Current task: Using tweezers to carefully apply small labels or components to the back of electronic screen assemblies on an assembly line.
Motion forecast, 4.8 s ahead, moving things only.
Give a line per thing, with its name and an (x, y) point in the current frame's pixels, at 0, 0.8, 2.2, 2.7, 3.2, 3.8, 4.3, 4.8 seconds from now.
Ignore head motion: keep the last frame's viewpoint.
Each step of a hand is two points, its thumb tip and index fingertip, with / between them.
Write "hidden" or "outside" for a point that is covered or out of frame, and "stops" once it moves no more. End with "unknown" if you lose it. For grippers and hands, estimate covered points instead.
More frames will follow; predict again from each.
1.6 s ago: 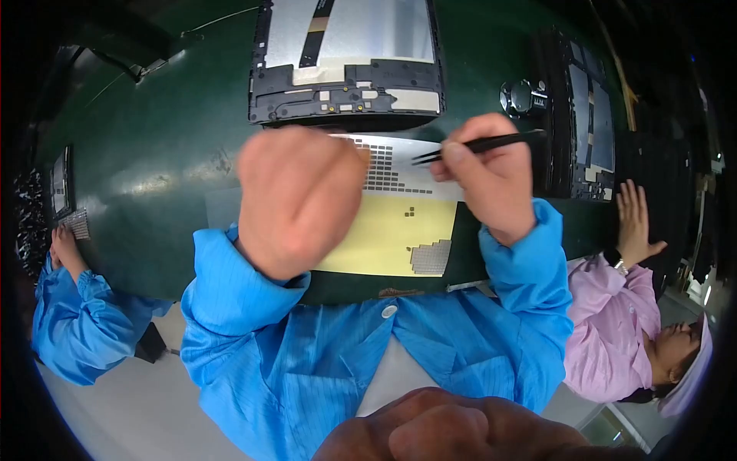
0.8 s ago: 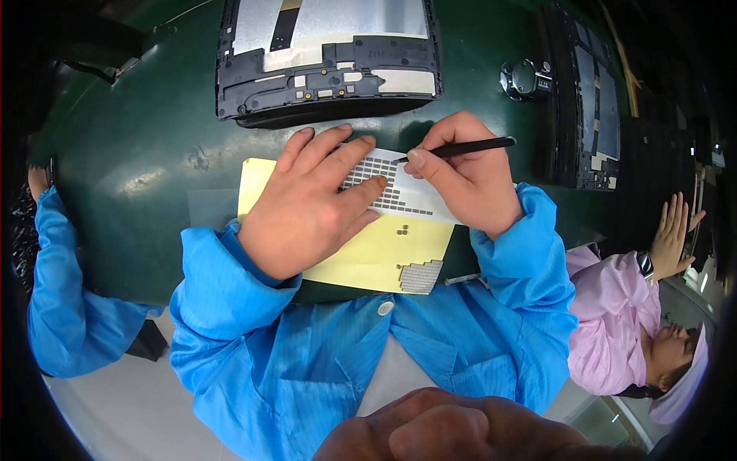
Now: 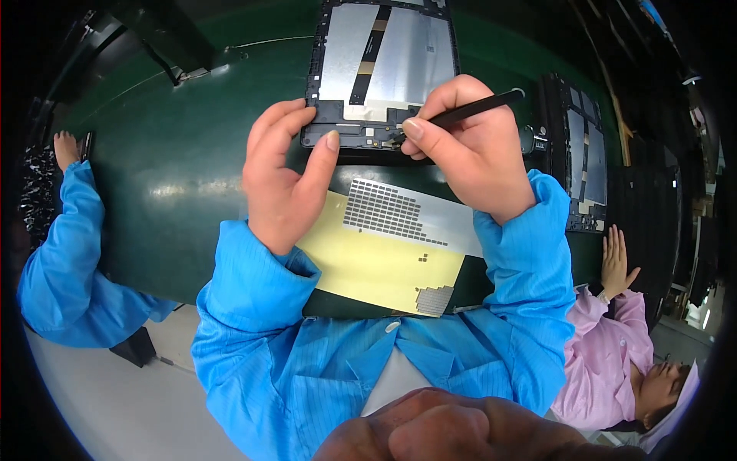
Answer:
black tweezers: (458, 114) (507, 128) (464, 198) (457, 132) (448, 142) (468, 202) (508, 248) (491, 255)
black and silver screen assembly: (383, 63) (367, 54) (154, 189) stops
left hand: (327, 140)/(311, 113) (291, 145)/(264, 87) (381, 241)/(395, 206) (356, 186)/(363, 154) (366, 190)/(383, 158) (386, 241)/(401, 208) (380, 223)/(390, 193) (410, 283)/(431, 250)
right hand: (410, 129)/(422, 121) (500, 116)/(503, 104) (431, 204)/(440, 198) (413, 141)/(422, 136) (405, 151)/(415, 145) (437, 209)/(447, 202) (490, 249)/(496, 242) (465, 264)/(470, 259)

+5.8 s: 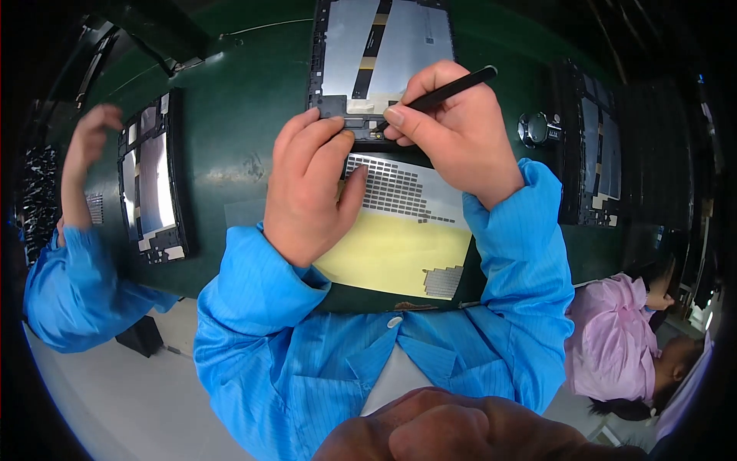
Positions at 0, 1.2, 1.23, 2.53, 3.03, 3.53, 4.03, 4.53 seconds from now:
black tweezers: (439, 96) (484, 249) (486, 248) (500, 199) (481, 203) (475, 202) (488, 193) (402, 49)
left hand: (351, 171)/(352, 134) (404, 263)/(427, 229) (404, 263)/(427, 229) (394, 220)/(407, 192) (398, 251)/(413, 218) (393, 252)/(412, 215) (396, 247)/(413, 211) (335, 146)/(319, 114)
right hand: (396, 116)/(405, 103) (456, 262)/(465, 253) (460, 259)/(468, 250) (476, 197)/(484, 187) (450, 213)/(458, 202) (442, 214)/(450, 202) (466, 196)/(475, 190) (352, 65)/(369, 57)

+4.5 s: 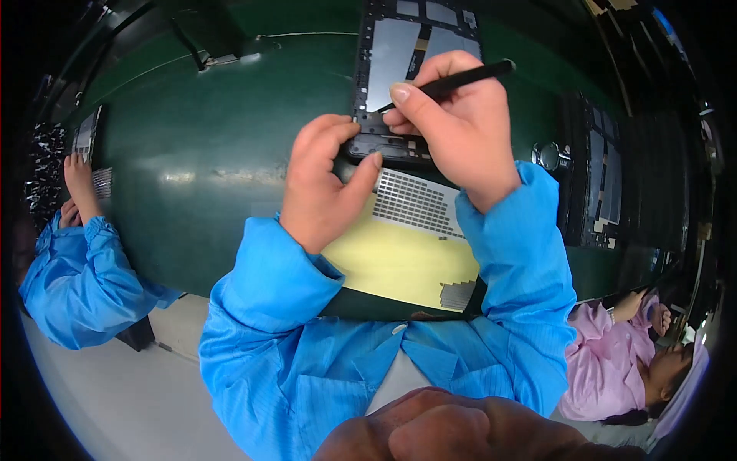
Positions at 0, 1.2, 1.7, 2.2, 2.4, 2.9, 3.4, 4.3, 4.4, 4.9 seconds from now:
black tweezers: (447, 84) (521, 122) (538, 217) (502, 228) (509, 233) (504, 232) (505, 231) (471, 160) (473, 168) (495, 267)
black and silver screen assembly: (415, 60) (421, 83) (205, 169) (182, 179) stops
left hand: (369, 163)/(359, 132) (359, 139)/(348, 109) (157, 261)/(160, 234) (336, 237)/(347, 206) (428, 257)/(447, 224) (421, 275)/(436, 253) (420, 272)/(437, 250) (393, 199)/(409, 173) (397, 198)/(414, 172) (425, 282)/(452, 249)
right hand: (400, 93)/(415, 86) (502, 104)/(511, 103) (516, 218)/(522, 205) (477, 233)/(485, 225) (484, 234)/(492, 227) (481, 235)/(489, 228) (483, 231)/(490, 227) (437, 164)/(445, 159) (437, 168)/(446, 162) (470, 277)/(478, 270)

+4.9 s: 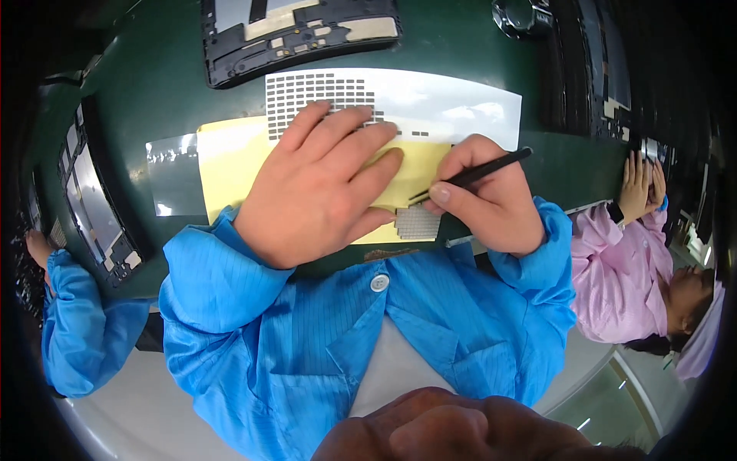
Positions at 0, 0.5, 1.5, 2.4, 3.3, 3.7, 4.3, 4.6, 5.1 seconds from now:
black tweezers: (472, 175) (470, 186) (350, 16) (470, 164) (366, 30) (473, 85) (447, 143) (444, 140) outside
left hand: (375, 212)/(398, 160) (381, 216)/(396, 159) (284, 106)/(279, 59) (310, 121)/(277, 55) (303, 126)/(269, 61) (312, 147)/(286, 78) (343, 187)/(367, 154) (343, 182)/(367, 147) (268, 137)/(257, 111)
right hand: (436, 195)/(447, 181) (440, 199)/(451, 193) (302, 46)/(315, 27) (436, 183)/(445, 170) (338, 52)/(346, 33) (425, 88)/(439, 71) (406, 164)/(418, 147) (404, 162)/(416, 150) (281, 11)/outside

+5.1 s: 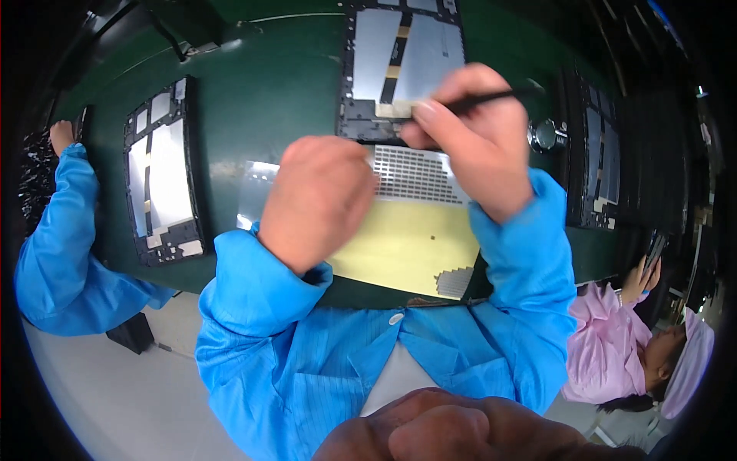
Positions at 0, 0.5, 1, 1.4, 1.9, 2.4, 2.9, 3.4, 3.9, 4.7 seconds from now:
black tweezers: (470, 104) (408, 65) (409, 86) (516, 89) (515, 83) (523, 86) (604, 227) (601, 236) (602, 255) (558, 175)
black and silver screen assembly: (403, 63) (403, 63) (403, 63) (402, 59) (349, 80) (164, 170) stops
stack of screen assemblies: (595, 150) (595, 150) (595, 150) (595, 150) (595, 150) (595, 150) (595, 150) (587, 157) (597, 170) (393, 60)
left hand: (370, 188)/(370, 166) (353, 142)/(344, 121) (352, 143)/(342, 118) (369, 133)/(340, 105) (248, 143)/(241, 117) (122, 234)/(105, 224) (541, 229)/(529, 187) (572, 191)/(560, 173) (585, 212)/(578, 179) (318, 109)/(298, 68)
right hand: (425, 108)/(439, 99) (370, 76)/(383, 73) (369, 93)/(383, 84) (494, 69)/(498, 71) (505, 66)/(505, 67) (505, 71)/(504, 69) (607, 213)/(613, 211) (604, 212)/(610, 215) (607, 234)/(611, 236) (536, 156)/(551, 140)

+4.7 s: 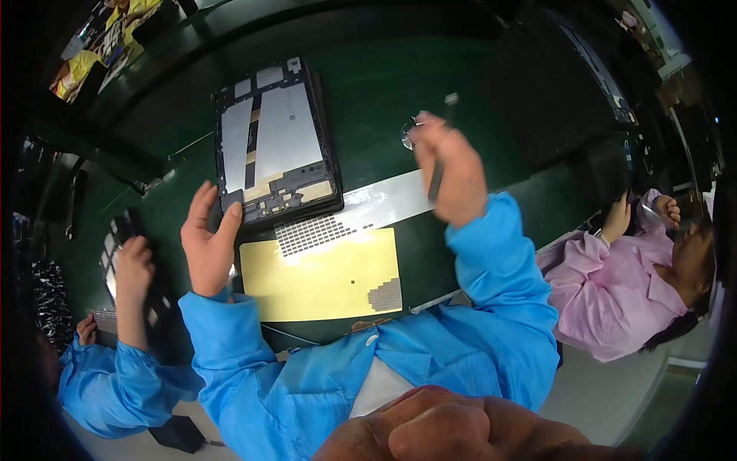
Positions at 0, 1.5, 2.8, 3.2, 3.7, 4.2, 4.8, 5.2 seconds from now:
black tweezers: (440, 161) (466, 144) (413, 195) (412, 196) (351, 152) (336, 159) (404, 262) (405, 261)
left hand: (232, 206)/(213, 181) (266, 223)/(221, 176) (346, 276)/(345, 234) (345, 274)/(345, 233) (291, 235)/(281, 208) (292, 230)/(297, 207) (345, 285)/(355, 259) (344, 278)/(353, 252)
right hand: (412, 157)/(412, 136) (434, 140)/(444, 115) (391, 208)/(394, 196) (389, 212)/(396, 202) (326, 171)/(335, 156) (310, 185)/(317, 168) (388, 281)/(394, 270) (385, 280)/(392, 269)

